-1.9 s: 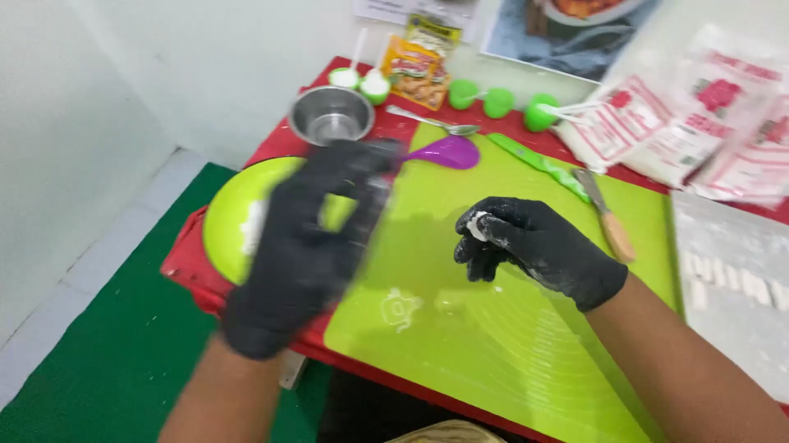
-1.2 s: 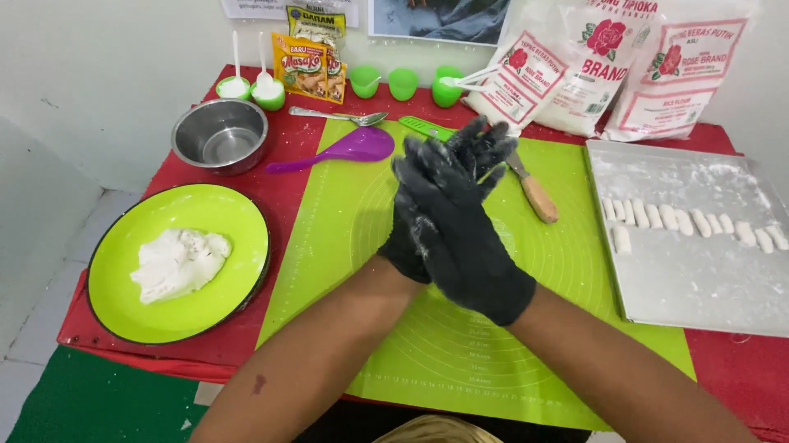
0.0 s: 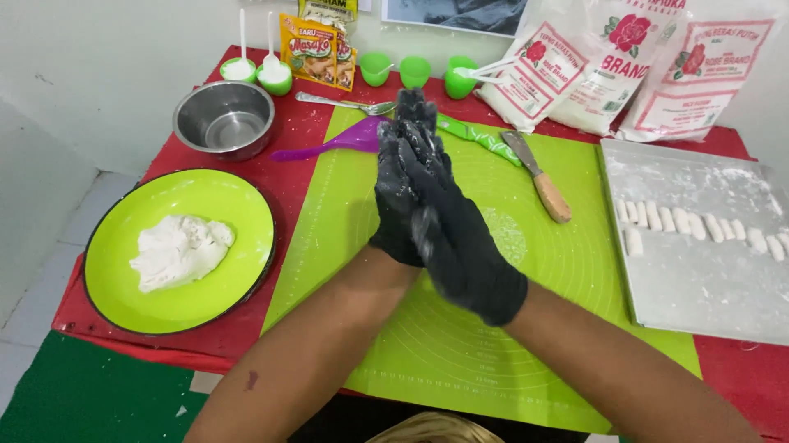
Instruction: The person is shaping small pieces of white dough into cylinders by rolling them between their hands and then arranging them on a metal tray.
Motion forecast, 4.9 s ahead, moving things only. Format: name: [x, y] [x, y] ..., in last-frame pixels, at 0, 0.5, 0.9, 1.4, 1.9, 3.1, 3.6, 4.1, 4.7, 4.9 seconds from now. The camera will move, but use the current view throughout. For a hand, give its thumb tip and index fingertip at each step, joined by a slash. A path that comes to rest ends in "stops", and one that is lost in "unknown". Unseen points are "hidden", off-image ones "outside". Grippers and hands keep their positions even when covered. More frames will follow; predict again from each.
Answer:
small white dough piece: hidden hidden hidden hidden hidden [515, 143] [489, 130] [191, 194] hidden hidden
left hand: [384, 124]/[404, 94] [341, 125]/[360, 90] [409, 146]/[447, 126] [374, 136]/[397, 108] [437, 150]/[476, 120] [497, 159]/[511, 126] [486, 149]/[492, 130] [203, 209]/[196, 183] [188, 253]/[192, 228] [190, 243]/[182, 228]
right hand: [409, 205]/[398, 141] [398, 229]/[392, 178] [441, 201]/[426, 171] [420, 212]/[408, 171] [480, 170]/[493, 123] [508, 154]/[529, 133] [497, 156]/[510, 136] [491, 316]/[470, 291] [512, 326]/[478, 302] [437, 291]/[420, 274]

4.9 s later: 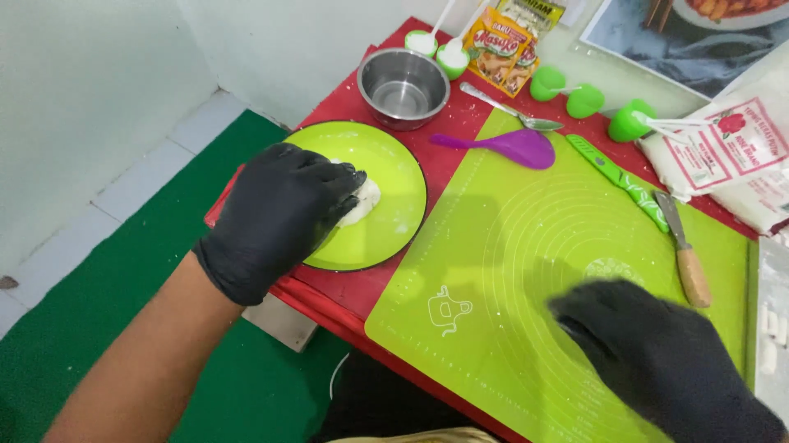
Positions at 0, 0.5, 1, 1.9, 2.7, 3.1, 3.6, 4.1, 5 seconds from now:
white plastic spoon: [676, 122] [676, 122] [676, 122] [676, 120] [701, 83] [437, 85] [419, 98] [411, 102] [399, 159]
left hand: [363, 195]/[358, 178] [293, 168]/[294, 125] [285, 149]/[290, 118] [293, 164]/[302, 134] [295, 164]/[303, 136] [296, 165]/[305, 134] [306, 164]/[309, 134] stops
right hand: [567, 331]/[551, 307] [351, 189]/[349, 180] [480, 103]/[481, 91] [696, 109]/[714, 101] [735, 106]/[733, 101] [473, 83]/[469, 77] [447, 81]/[445, 76] [439, 81]/[432, 76] [432, 123]/[427, 119]

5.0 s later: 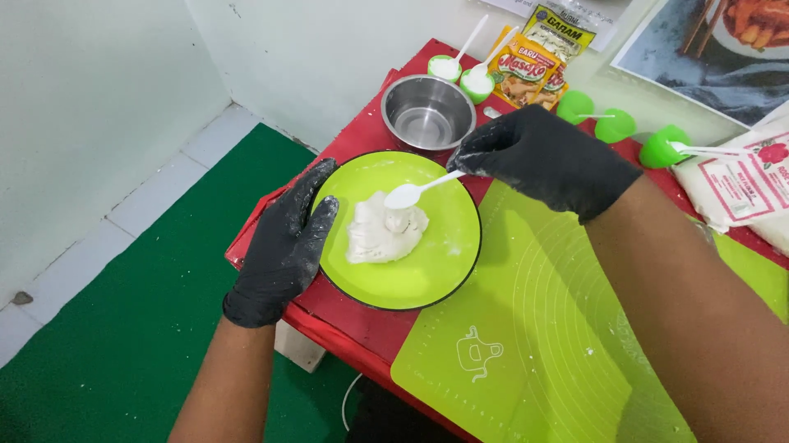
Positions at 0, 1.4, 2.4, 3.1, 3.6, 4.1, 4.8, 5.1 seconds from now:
white plastic spoon: [423, 188] [421, 200] [456, 172] [438, 124] [446, 142] [444, 196] [412, 205] [408, 190]
right hand: [462, 157]/[456, 151] [454, 171]/[454, 170] [497, 158]/[493, 148] [467, 111]/[468, 106] [493, 134]/[494, 126] [479, 173]/[481, 169] [448, 181]/[447, 179] [448, 173]/[446, 165]

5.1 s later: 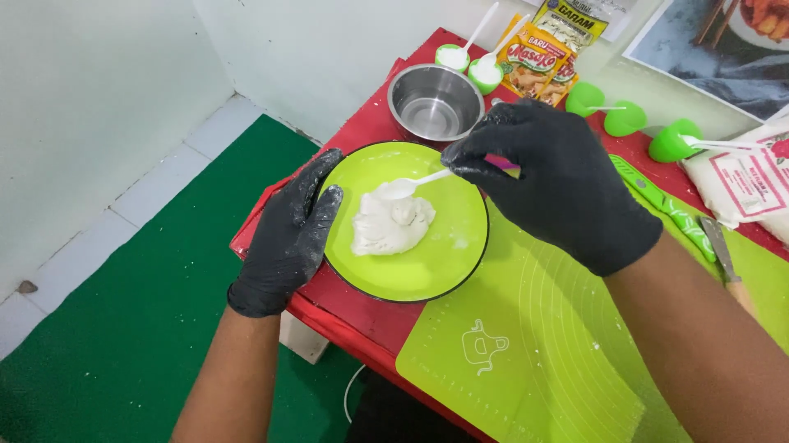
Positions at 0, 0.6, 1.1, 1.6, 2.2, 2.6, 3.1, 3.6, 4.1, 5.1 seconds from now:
large white dough lump: [392, 223] [392, 223] [392, 223] [565, 276] [538, 292] [560, 275] [582, 304] [547, 277] [619, 273] [605, 291]
green plate with black rim: [403, 221] [403, 221] [419, 224] [605, 296] [587, 301] [588, 307] stops
white plastic spoon: [414, 183] [448, 121] [440, 118] stops
left hand: [337, 193]/[339, 158] [321, 177]/[328, 155] [340, 171]/[339, 170] [528, 211]/[518, 224] [552, 218]/[541, 222] [552, 221]/[544, 225] [549, 223]/[542, 228] [542, 222]/[537, 230] [546, 220]/[533, 230] [559, 220]/[542, 218]
right hand: [456, 166]/[454, 157] [487, 92]/[488, 97] [504, 223]/[501, 189] [694, 336]/[695, 284] [533, 312]/[548, 260] [550, 281]/[557, 254] [574, 338]/[574, 260] [545, 288]/[552, 253] [607, 320]/[611, 242] [596, 274]/[600, 238]

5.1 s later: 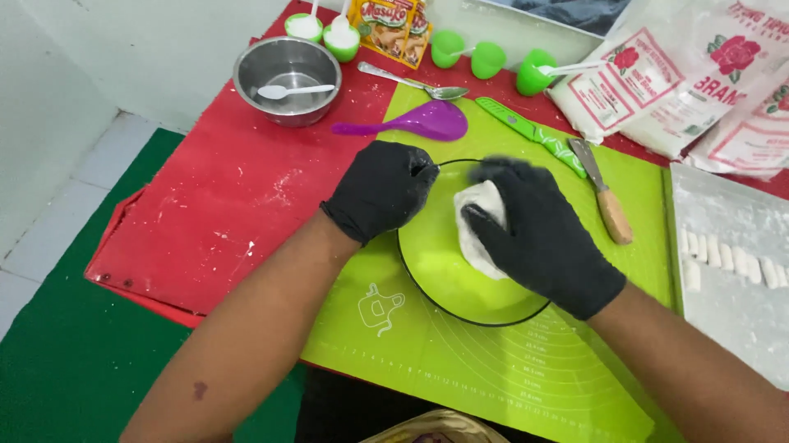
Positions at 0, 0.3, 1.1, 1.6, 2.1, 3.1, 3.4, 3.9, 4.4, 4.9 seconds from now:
large white dough lump: [483, 228] [484, 238] [470, 248] [479, 286] [453, 235] [505, 235] [485, 242] [496, 250] [497, 244] [499, 265]
left hand: [438, 170]/[426, 172] [439, 170]/[429, 173] [438, 169]/[419, 187] [437, 171]/[420, 189] [438, 171]/[423, 187] [436, 174]/[425, 183] [435, 182]/[434, 178] [434, 175]/[435, 174] [432, 176]/[432, 179] [435, 176]/[435, 186]
right hand: [459, 212]/[464, 178] [453, 286]/[446, 210] [454, 295]/[435, 213] [470, 316]/[442, 279] [447, 286]/[434, 198] [505, 259]/[475, 213] [472, 259]/[455, 206] [502, 271]/[486, 226] [485, 263]/[482, 226] [476, 260]/[463, 239]

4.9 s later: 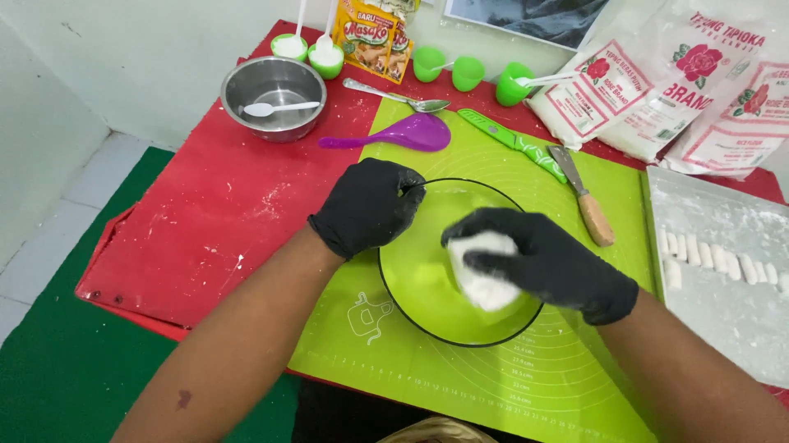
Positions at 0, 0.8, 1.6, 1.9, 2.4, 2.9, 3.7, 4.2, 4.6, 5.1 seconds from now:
large white dough lump: [485, 269] [444, 256] [434, 268] [455, 284] [466, 273] [465, 252] [460, 248] [446, 254] [462, 239] [455, 262]
right hand: [460, 265]/[448, 245] [423, 256]/[439, 247] [407, 274]/[414, 245] [426, 281]/[431, 279] [441, 300]/[427, 245] [441, 231]/[426, 204] [437, 207]/[439, 232] [427, 275]/[428, 247] [433, 231]/[439, 219] [433, 259]/[429, 224]

